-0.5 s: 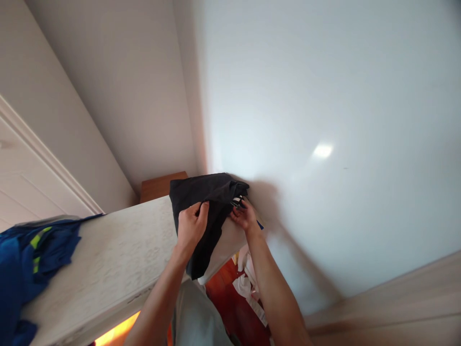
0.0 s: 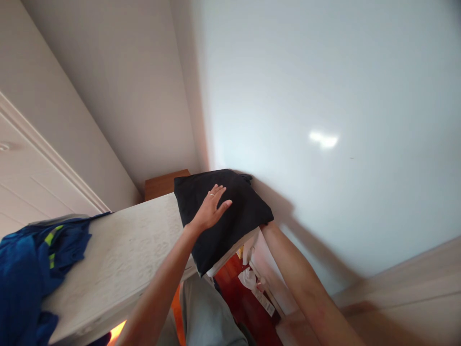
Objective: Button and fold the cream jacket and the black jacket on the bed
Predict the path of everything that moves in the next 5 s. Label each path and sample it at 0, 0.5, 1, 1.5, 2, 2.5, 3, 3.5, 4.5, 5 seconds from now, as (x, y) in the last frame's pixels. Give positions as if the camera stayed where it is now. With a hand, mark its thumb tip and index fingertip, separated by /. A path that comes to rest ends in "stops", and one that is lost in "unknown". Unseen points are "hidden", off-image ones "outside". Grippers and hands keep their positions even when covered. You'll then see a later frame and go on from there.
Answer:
left hand: (231, 203)/(227, 189) (228, 209)/(223, 196) (228, 203)/(224, 193) (236, 191)/(235, 182) (235, 194)/(235, 185) (209, 195)/(210, 189) (205, 208)/(199, 199) (199, 207)/(193, 197) (198, 190)/(192, 185) (199, 194)/(192, 189)

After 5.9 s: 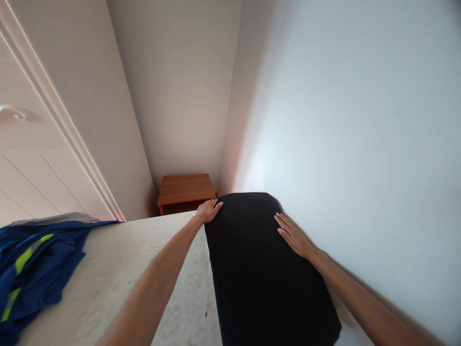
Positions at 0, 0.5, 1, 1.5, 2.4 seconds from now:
left hand: (222, 203)/(217, 200) (254, 241)/(242, 220) (285, 301)/(278, 259) (283, 301)/(278, 260) (226, 261)/(225, 241)
right hand: (279, 229)/(274, 215) (271, 223)/(268, 214) (236, 214)/(234, 204) (245, 200)/(247, 193) (237, 330)/(230, 291)

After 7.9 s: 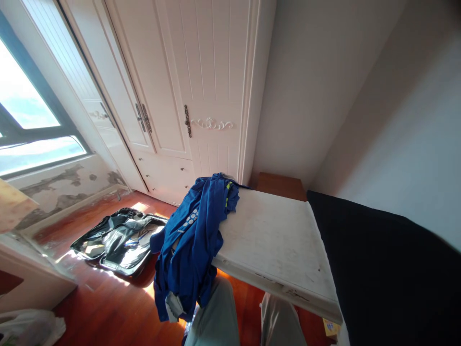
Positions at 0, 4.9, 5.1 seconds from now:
blue jacket with white logo: (191, 240) outside outside

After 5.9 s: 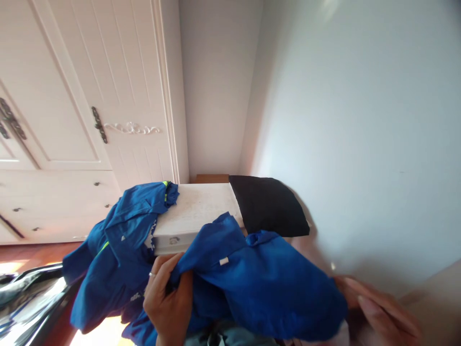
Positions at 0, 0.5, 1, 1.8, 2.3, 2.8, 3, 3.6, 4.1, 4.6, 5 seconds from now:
blue jacket with white logo: (249, 288) (227, 296) (229, 285) (232, 254) (224, 241) (215, 219) (214, 210) (219, 237) (219, 237) (219, 237) (225, 242)
left hand: (188, 265)/(191, 259) (215, 241)/(226, 227) (172, 213)/(165, 222) (143, 156)/(144, 154) (140, 108)/(123, 113) (168, 132)/(160, 134) (173, 137)/(167, 140) (175, 194)/(169, 188) (160, 284)/(137, 282) (134, 308)/(137, 307) (140, 313)/(138, 316)
right hand: (365, 302)/(355, 283) (273, 305)/(263, 256) (319, 288)/(299, 270) (296, 167)/(300, 166) (291, 149)/(297, 147) (251, 143)/(255, 143) (246, 140)/(247, 138) (229, 202)/(226, 194) (282, 264)/(289, 259) (285, 258)/(287, 258) (295, 252)/(293, 241)

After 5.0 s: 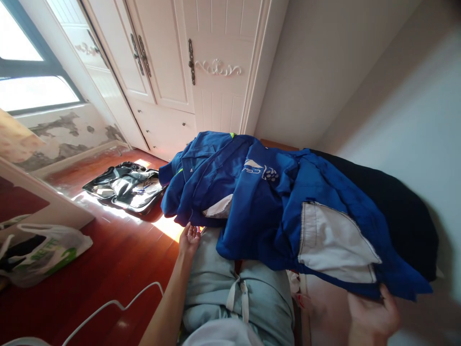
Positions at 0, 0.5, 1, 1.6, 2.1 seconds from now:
blue jacket with white logo: (274, 211) (262, 202) (261, 204) (275, 204) (276, 203)
left hand: (194, 223)/(192, 224) (200, 225)/(200, 224) (204, 220)/(202, 218) (302, 231)/(288, 234) (286, 228)/(281, 231)
right hand: (380, 280)/(383, 265) (431, 300)/(417, 283) (433, 294)/(428, 282) (312, 229)/(305, 229) (295, 233)/(295, 228)

